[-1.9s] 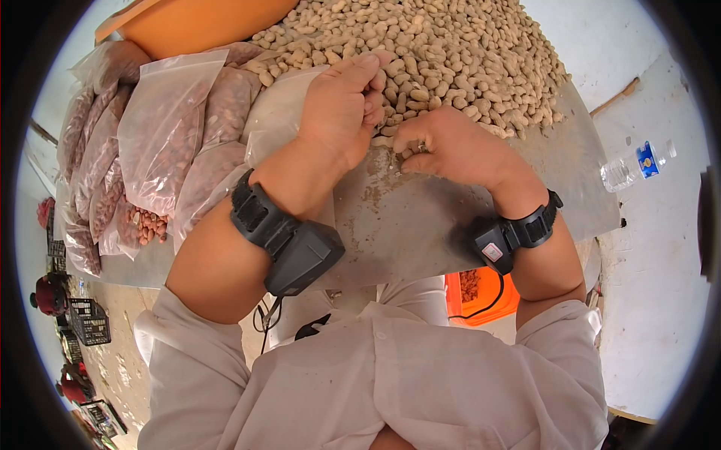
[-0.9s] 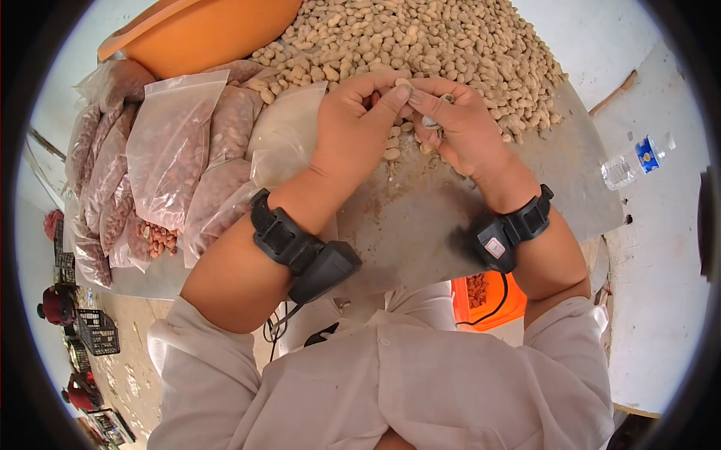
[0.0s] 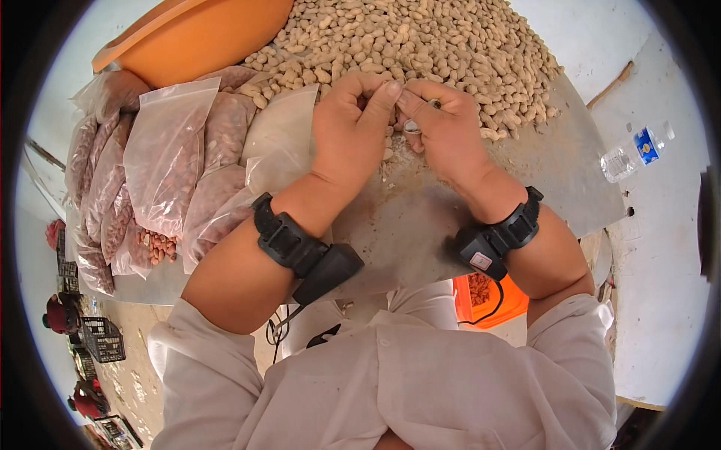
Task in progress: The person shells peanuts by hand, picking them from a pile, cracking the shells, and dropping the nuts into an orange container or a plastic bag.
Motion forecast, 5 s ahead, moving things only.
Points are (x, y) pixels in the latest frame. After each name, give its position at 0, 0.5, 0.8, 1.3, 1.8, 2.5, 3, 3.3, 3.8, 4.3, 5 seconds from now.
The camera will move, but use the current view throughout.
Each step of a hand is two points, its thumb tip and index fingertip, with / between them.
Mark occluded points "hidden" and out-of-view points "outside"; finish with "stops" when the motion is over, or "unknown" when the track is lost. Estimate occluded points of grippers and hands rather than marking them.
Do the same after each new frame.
small metal peanut cracker: (416, 123) (413, 116) (427, 109) (425, 110) (425, 110) (431, 102) (430, 102) (431, 101) (420, 113) (413, 114) (415, 124)
peanut in shell: (399, 92) (391, 84) (380, 95) (399, 82) (401, 78) (389, 92) (387, 93) (388, 92) (396, 82) stops
left hand: (393, 87)/(393, 92) (375, 83)/(386, 73) (371, 94)/(387, 89) (377, 90)/(388, 77) (392, 96)/(390, 87) (375, 91)/(390, 94) (376, 94)/(385, 98) (377, 93)/(387, 95) (385, 93)/(394, 91) (391, 94)/(392, 93) (389, 88)/(395, 96)
right hand: (401, 95)/(391, 104) (403, 89)/(391, 95) (398, 99)/(391, 83) (414, 85)/(401, 79) (409, 88)/(401, 81) (399, 103)/(395, 89) (395, 106)/(391, 90) (396, 105)/(391, 91) (403, 92)/(397, 80) (412, 83)/(390, 77) (401, 96)/(384, 87)

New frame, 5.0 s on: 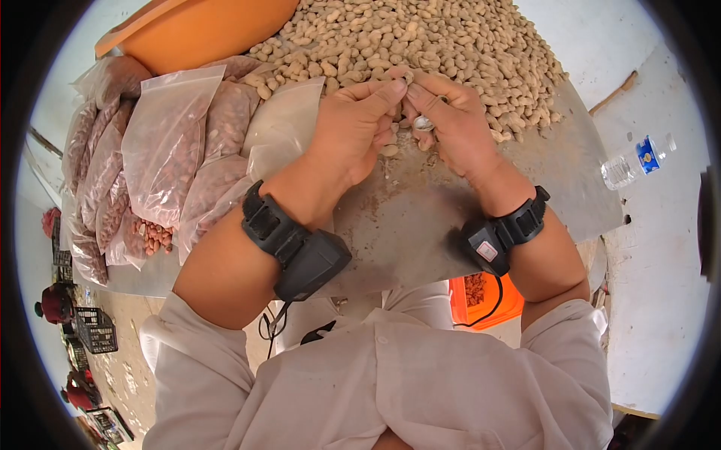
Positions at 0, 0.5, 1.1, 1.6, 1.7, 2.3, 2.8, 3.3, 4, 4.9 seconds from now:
small metal peanut cracker: (424, 121) (423, 117) (426, 115) (429, 113) (427, 113) (445, 102) (431, 118) (420, 122) (441, 105) (429, 117)
peanut in shell: hidden hidden hidden hidden hidden hidden (386, 130) (385, 127) (408, 98) (409, 77)
left hand: (400, 84)/(405, 92) (400, 85)/(408, 94) (403, 90)/(411, 96) (392, 82)/(408, 92) (391, 83)/(405, 92) (379, 85)/(393, 87) (339, 58)/(351, 53) (349, 60)/(360, 56) (406, 86)/(406, 86) (395, 78)/(402, 82)
right hand: (411, 92)/(394, 83) (414, 86)/(401, 85) (418, 84)/(404, 84) (423, 80)/(407, 80) (421, 84)/(407, 83) (433, 81)/(425, 74) (405, 128)/(403, 123) (398, 131)/(397, 122) (413, 101)/(403, 98) (419, 83)/(405, 88)

